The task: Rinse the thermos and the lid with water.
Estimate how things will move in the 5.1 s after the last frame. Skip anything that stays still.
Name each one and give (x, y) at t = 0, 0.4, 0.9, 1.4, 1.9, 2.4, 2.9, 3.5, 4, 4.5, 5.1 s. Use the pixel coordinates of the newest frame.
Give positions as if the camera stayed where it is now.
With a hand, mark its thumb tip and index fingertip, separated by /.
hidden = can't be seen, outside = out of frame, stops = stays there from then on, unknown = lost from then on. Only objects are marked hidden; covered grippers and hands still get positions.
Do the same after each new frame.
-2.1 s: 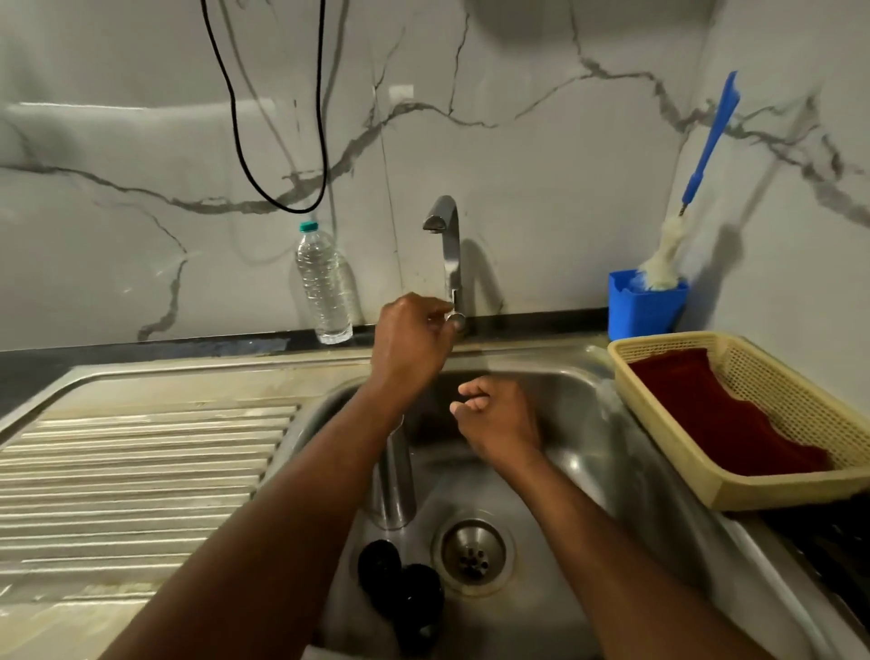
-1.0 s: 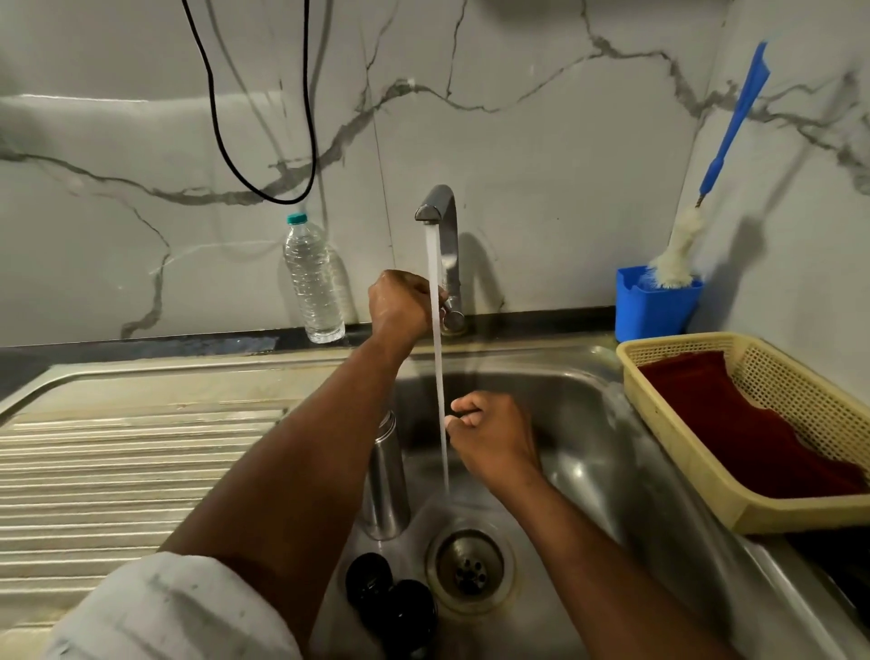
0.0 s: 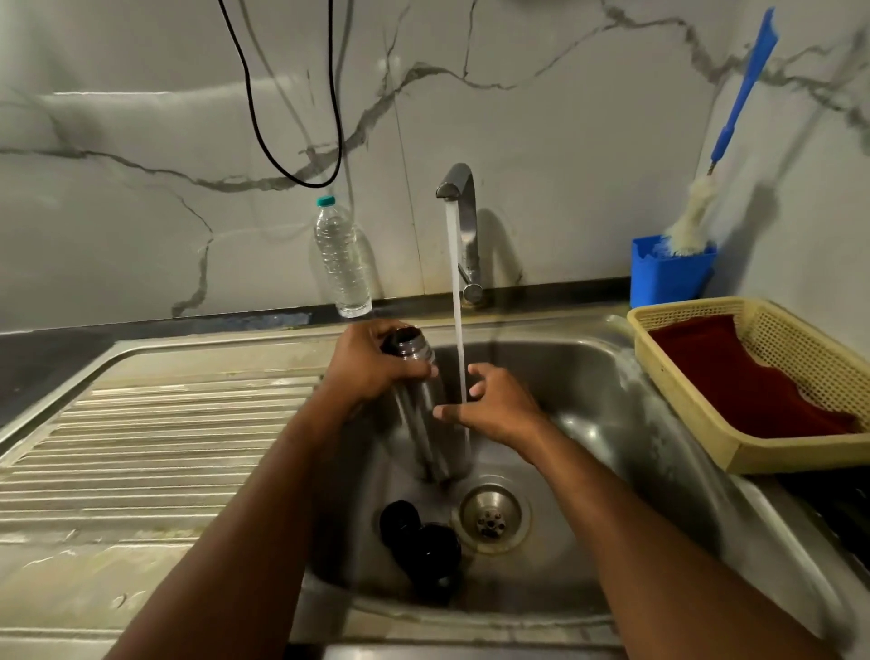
stainless steel thermos: (426, 408) (469, 352) (481, 355) (473, 373) (476, 379) (486, 349) (478, 350) (467, 337) (450, 334) (447, 315) (437, 334)
left hand: (436, 376)/(415, 335) (461, 292)/(457, 294) (477, 293)/(472, 293) (457, 281)/(466, 289) (460, 285)/(466, 280) (491, 284)/(471, 292) (458, 275)/(455, 285) (462, 277)/(452, 286) (458, 287)/(468, 284) (455, 278)/(436, 284) (412, 311)/(378, 320)
right hand: (435, 410)/(471, 362) (445, 384)/(474, 355) (448, 397)/(490, 365) (445, 393)/(461, 385) (451, 400)/(462, 388) (470, 388)/(511, 342) (463, 393)/(505, 343) (460, 387)/(501, 342) (435, 397)/(460, 367) (448, 361)/(487, 313) (460, 322)/(491, 285)

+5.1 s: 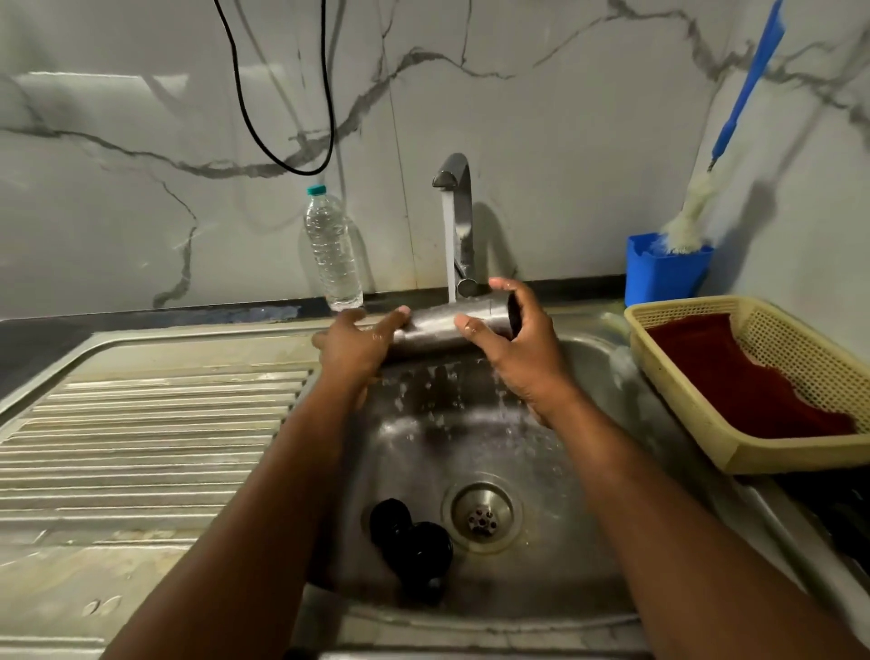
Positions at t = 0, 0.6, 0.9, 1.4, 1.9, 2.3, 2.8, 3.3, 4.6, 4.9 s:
stainless steel thermos: (432, 328) (433, 370) (441, 366) (437, 363) (447, 364) (465, 351) (446, 355) (462, 374) (479, 348) (494, 371)
left hand: (407, 305)/(370, 314) (458, 403)/(434, 368) (463, 408)/(443, 370) (460, 400)/(437, 356) (460, 405)/(448, 347) (448, 374)/(412, 291) (451, 316)/(442, 312) (468, 344)/(469, 329) (390, 343)/(388, 332) (391, 343)/(386, 332)
right hand: (456, 316)/(488, 279) (447, 339)/(457, 293) (452, 349)/(442, 289) (447, 346)/(444, 288) (455, 375)/(474, 307) (468, 409)/(497, 362) (443, 408)/(450, 390) (438, 397)/(469, 343) (446, 365)/(487, 309) (460, 382)/(496, 322)

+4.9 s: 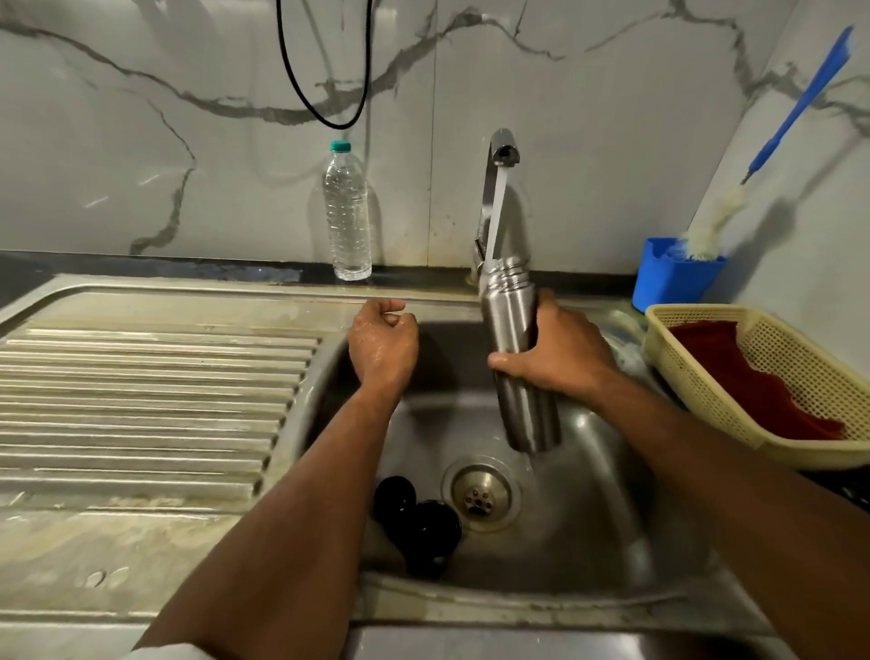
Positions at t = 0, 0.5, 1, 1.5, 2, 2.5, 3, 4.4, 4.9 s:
stainless steel thermos: (518, 357) (539, 341) (564, 323) (521, 406) (490, 400) (488, 388) (487, 377) (583, 316) (495, 401)
left hand: (410, 319)/(406, 307) (401, 318)/(395, 303) (408, 317)/(396, 302) (414, 323)/(404, 306) (418, 328)/(423, 314) (416, 325)/(417, 313) (418, 329)/(418, 312) (459, 358)/(455, 347) (454, 308)/(456, 346)

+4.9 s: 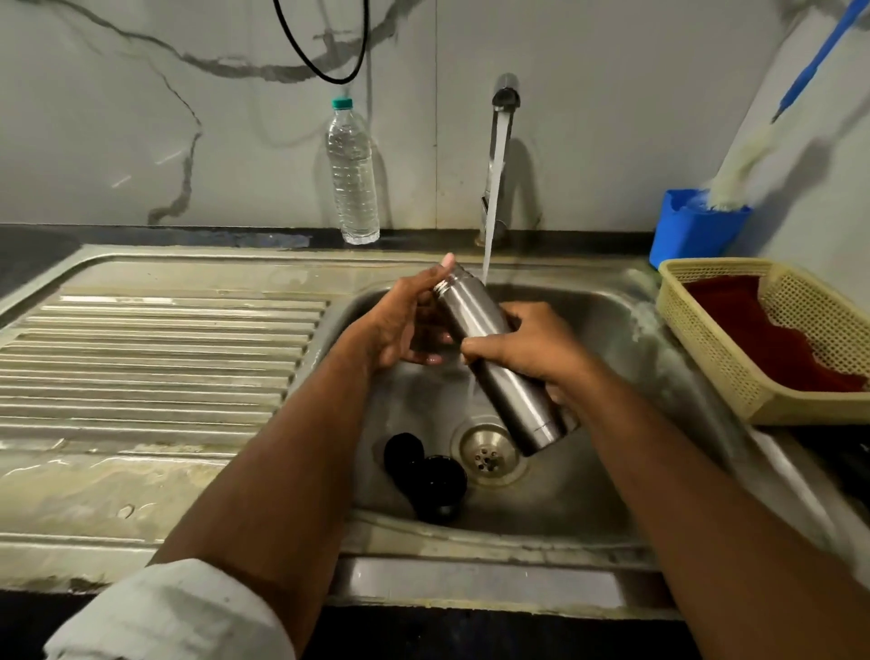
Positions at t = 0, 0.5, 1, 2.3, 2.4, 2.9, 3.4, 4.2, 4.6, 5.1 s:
stainless steel thermos: (499, 359) (492, 347) (477, 294) (486, 283) (485, 282) (474, 276) (444, 246) (332, 218) (229, 228) (215, 236)
left hand: (457, 266)/(462, 306) (497, 303)/(486, 299) (467, 264)/(443, 265) (499, 346)/(491, 316) (508, 337)/(479, 300) (495, 330)/(471, 285) (481, 301)/(442, 256) (346, 282)/(323, 226) (243, 292)/(220, 228) (235, 300)/(207, 233)
right hand: (458, 356)/(481, 323) (463, 340)/(487, 322) (472, 314)/(505, 284) (453, 213)/(481, 192) (457, 206)/(494, 184) (472, 173)/(455, 171) (481, 274)/(482, 245) (331, 245)/(363, 195) (230, 254)/(248, 212) (225, 270)/(255, 228)

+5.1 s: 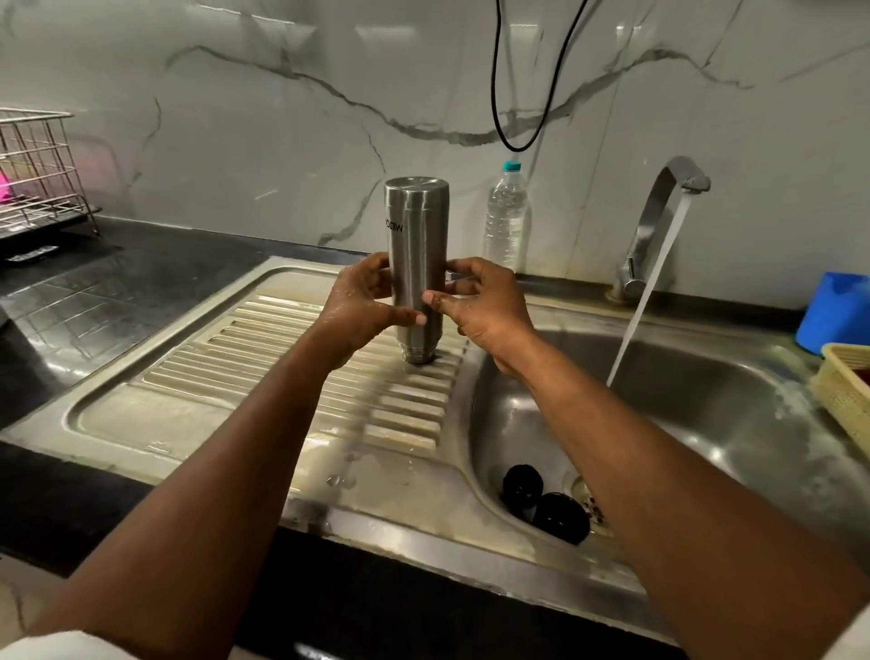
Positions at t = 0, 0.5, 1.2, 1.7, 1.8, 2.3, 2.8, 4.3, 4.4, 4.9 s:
steel cup lid with black lining: (560, 518) (560, 518) (560, 518) (601, 480) (624, 426) (617, 355) (615, 356) (615, 343) stops
left hand: (423, 322)/(408, 265) (416, 317)/(389, 246) (566, 354)/(570, 317) (554, 358)/(548, 331) (559, 355)/(551, 326) (617, 373)/(620, 329) (608, 345)/(611, 345) (613, 343)/(617, 332) (613, 337)/(615, 321) (617, 335)/(620, 329)
right hand: (422, 297)/(444, 265) (443, 291)/(458, 267) (544, 498)/(582, 479) (595, 483)/(618, 477) (618, 421)/(635, 421) (632, 349)/(635, 337) (629, 359)/(632, 328) (633, 334)/(627, 336) (641, 325)/(626, 343) (637, 327)/(624, 345)

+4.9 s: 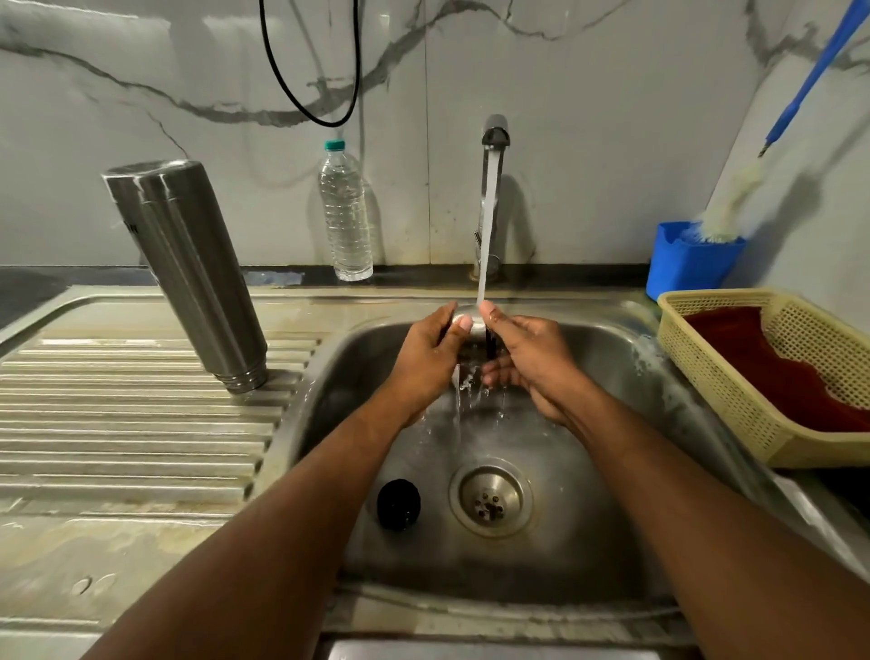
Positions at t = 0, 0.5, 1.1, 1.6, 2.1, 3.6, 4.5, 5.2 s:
steel cup lid with black lining: (472, 328) (463, 329) (484, 332) (497, 339) (495, 341) (477, 325) (465, 317) (468, 329)
left hand: (465, 318)/(473, 310) (450, 310)/(464, 315) (458, 340)/(469, 328) (446, 343)/(449, 330) (438, 346)/(447, 334) (466, 351)/(471, 325) (471, 334)/(463, 313) (451, 317)/(470, 318)
right hand: (480, 306)/(478, 328) (463, 351)/(474, 304) (477, 324)/(500, 292) (467, 351)/(486, 338) (469, 351)/(486, 339) (470, 331)/(477, 296) (491, 324)/(483, 301) (477, 318)/(481, 303)

